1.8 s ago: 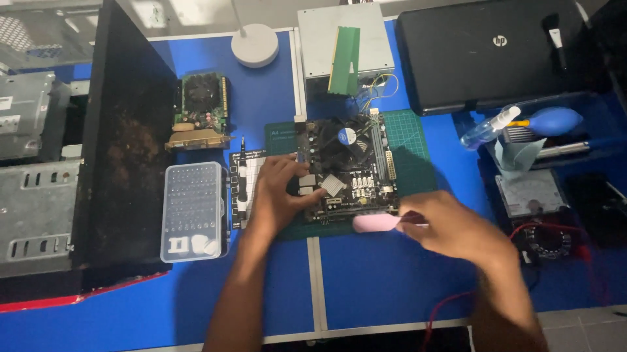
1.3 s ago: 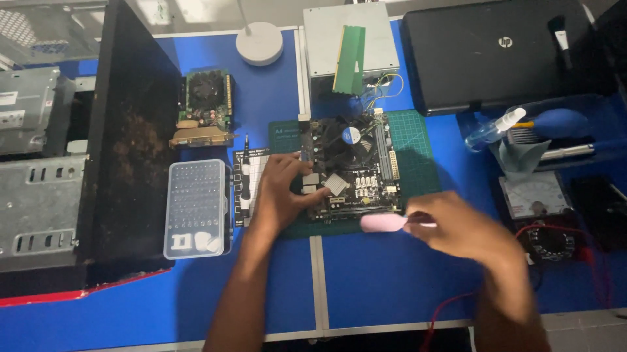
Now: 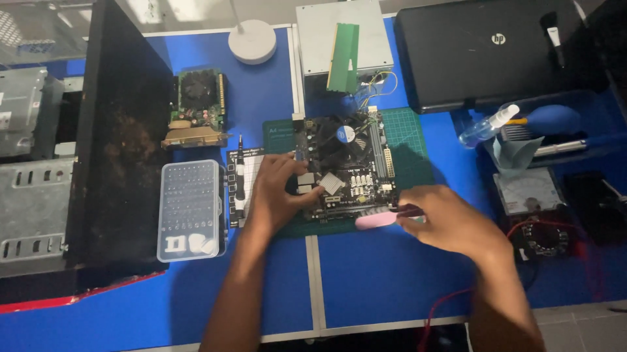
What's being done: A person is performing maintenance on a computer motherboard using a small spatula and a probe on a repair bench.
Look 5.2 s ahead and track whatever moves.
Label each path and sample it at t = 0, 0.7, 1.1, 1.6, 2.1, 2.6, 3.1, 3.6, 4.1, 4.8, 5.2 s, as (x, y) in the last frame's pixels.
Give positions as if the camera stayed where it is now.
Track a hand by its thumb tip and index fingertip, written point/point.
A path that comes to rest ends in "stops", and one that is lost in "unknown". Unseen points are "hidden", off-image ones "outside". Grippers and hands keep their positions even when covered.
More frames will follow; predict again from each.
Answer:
pink cleaning brush: (394, 217) (395, 200) (392, 203) (388, 202) (390, 202) (388, 201) (390, 203) (395, 200) (393, 208) (375, 193) (364, 188)
right hand: (404, 220)/(395, 216) (404, 210)/(402, 210) (404, 212)/(400, 215) (400, 212)/(392, 212) (406, 211)/(382, 195) (404, 211)/(383, 193) (409, 211)/(387, 195) (402, 206)/(412, 219) (387, 212)/(405, 225) (384, 204)/(380, 199) (371, 194)/(366, 195)

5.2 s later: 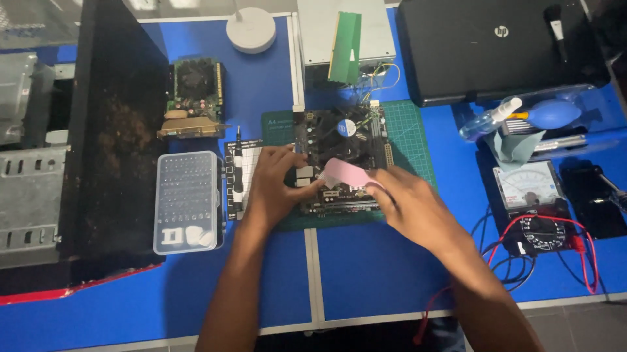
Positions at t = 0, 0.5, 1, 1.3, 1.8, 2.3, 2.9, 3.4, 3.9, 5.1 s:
pink cleaning brush: (365, 181) (365, 186) (394, 173) (375, 192) (385, 189) (383, 184) (409, 155) (402, 160) (392, 162) (385, 173)
right hand: (372, 187)/(367, 188) (373, 194)/(374, 199) (398, 184)/(402, 184) (386, 202)/(387, 203) (394, 202)/(396, 202) (389, 189)/(392, 196) (410, 165)/(413, 159) (404, 170)/(406, 153) (394, 171)/(395, 170) (386, 182)/(390, 178)

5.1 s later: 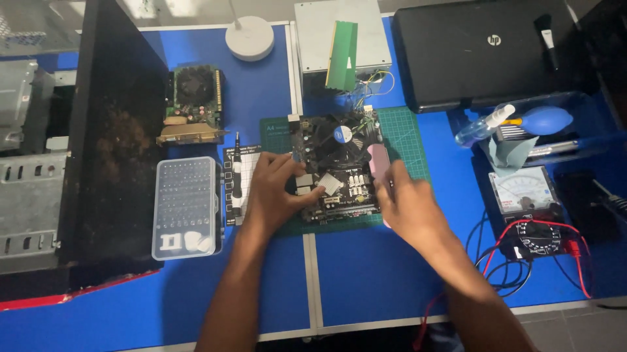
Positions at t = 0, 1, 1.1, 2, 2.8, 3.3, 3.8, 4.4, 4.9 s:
pink cleaning brush: (382, 178) (391, 161) (390, 156) (396, 153) (406, 157) (427, 162) (508, 139) (570, 132) (563, 130)
left hand: (323, 187)/(300, 177) (321, 186)/(301, 177) (322, 187)/(300, 177) (321, 188)/(301, 176) (335, 190)/(323, 175) (430, 193)/(430, 177) (488, 178)/(496, 160) (537, 175)/(545, 158) (540, 169)/(545, 152)
right hand: (383, 187)/(387, 183) (394, 174)/(394, 165) (389, 171)/(391, 165) (394, 169)/(395, 161) (407, 174)/(408, 168) (428, 181)/(433, 176) (499, 154)/(504, 148) (567, 138)/(584, 119) (546, 129)/(563, 124)

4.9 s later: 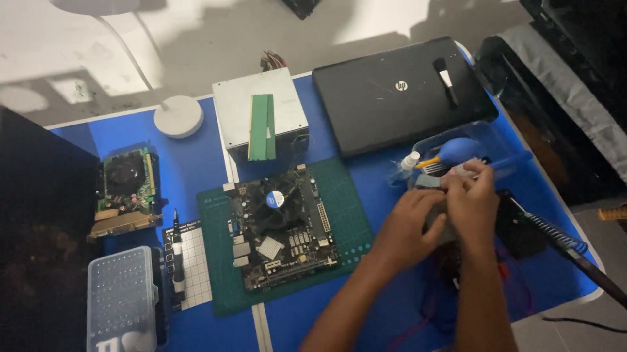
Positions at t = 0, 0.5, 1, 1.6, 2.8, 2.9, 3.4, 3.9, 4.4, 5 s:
grey-blue cleaning cloth: (426, 182) (426, 182) (426, 182) (424, 181) (414, 190) (412, 190) (400, 178) stops
left hand: (446, 215)/(448, 197) (434, 212)/(438, 196) (432, 208)/(435, 196) (428, 213)/(434, 198) (409, 223)/(415, 212) (405, 222)/(412, 212) (407, 221)/(413, 214) (408, 224)/(415, 216) (415, 221)/(421, 214) (410, 222)/(416, 213)
right hand: (446, 175)/(461, 166) (443, 188)/(441, 180) (443, 191)/(441, 180) (439, 188)/(442, 176) (442, 194)/(440, 177) (446, 201)/(446, 179) (460, 192)/(455, 176) (442, 187)/(438, 182) (437, 184)/(442, 181) (446, 186)/(449, 183)

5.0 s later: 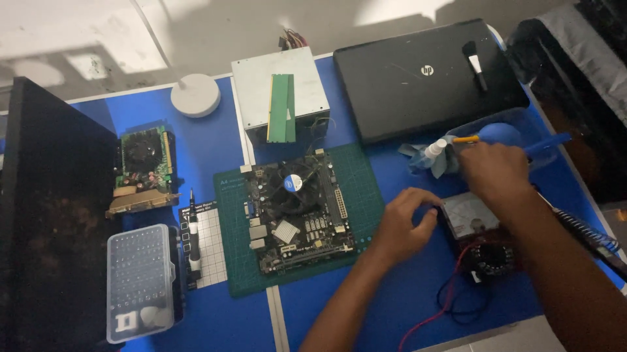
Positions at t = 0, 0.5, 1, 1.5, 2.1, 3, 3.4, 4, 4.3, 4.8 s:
pink cleaning brush: hidden (463, 155) (452, 164) stops
blue-handled soldering iron: (527, 150) (517, 167) (506, 185) (504, 182) (507, 175) (500, 159) (507, 163) (501, 173) (502, 171) (501, 176)
blue air blower bulb with orange nozzle: (500, 136) (500, 136) (500, 136) (500, 136) (500, 136) (500, 136) (500, 136) (481, 145) (483, 144) (471, 147)
left hand: (433, 212)/(440, 203) (440, 216)/(447, 197) (447, 219)/(453, 188) (445, 219)/(451, 188) (447, 219)/(451, 189) (446, 220)/(451, 191) (444, 220)/(451, 190) (441, 220)/(448, 195) (441, 220)/(448, 197) (436, 216)/(444, 190)
right hand: (471, 177)/(474, 174) (467, 184)/(464, 174) (475, 191)/(467, 168) (470, 187)/(465, 167) (490, 184)/(466, 159) (499, 168)/(482, 161) (475, 188)/(459, 168) (447, 181)/(450, 171) (451, 177)/(452, 175) (457, 194)/(445, 167)

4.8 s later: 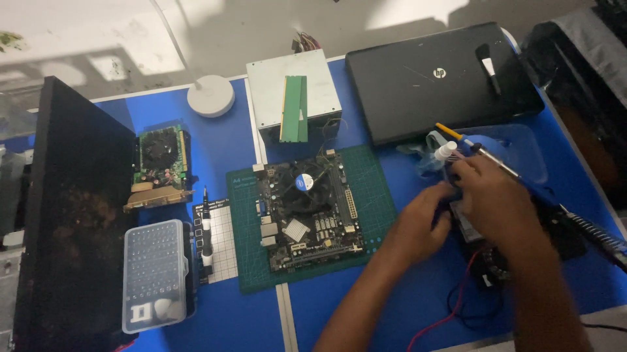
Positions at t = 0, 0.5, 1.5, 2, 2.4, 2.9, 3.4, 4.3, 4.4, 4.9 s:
black pen-shaped probe: hidden (452, 185) (344, 213) (348, 194) (337, 215) (329, 227) stops
left hand: (446, 216)/(455, 191) (451, 224)/(451, 187) (308, 246)/(310, 232) (275, 228)/(279, 216) (273, 228)/(278, 219) (273, 228)/(277, 221) (273, 227)/(277, 221) (274, 227)/(277, 223) (274, 227)/(278, 223) (282, 231)/(280, 225)
right hand: (467, 195)/(455, 168) (459, 204)/(461, 189) (337, 207)/(332, 206) (341, 193)/(338, 191) (326, 218)/(327, 212) (320, 235)/(318, 230) (322, 229)/(318, 221) (324, 228)/(327, 221) stops

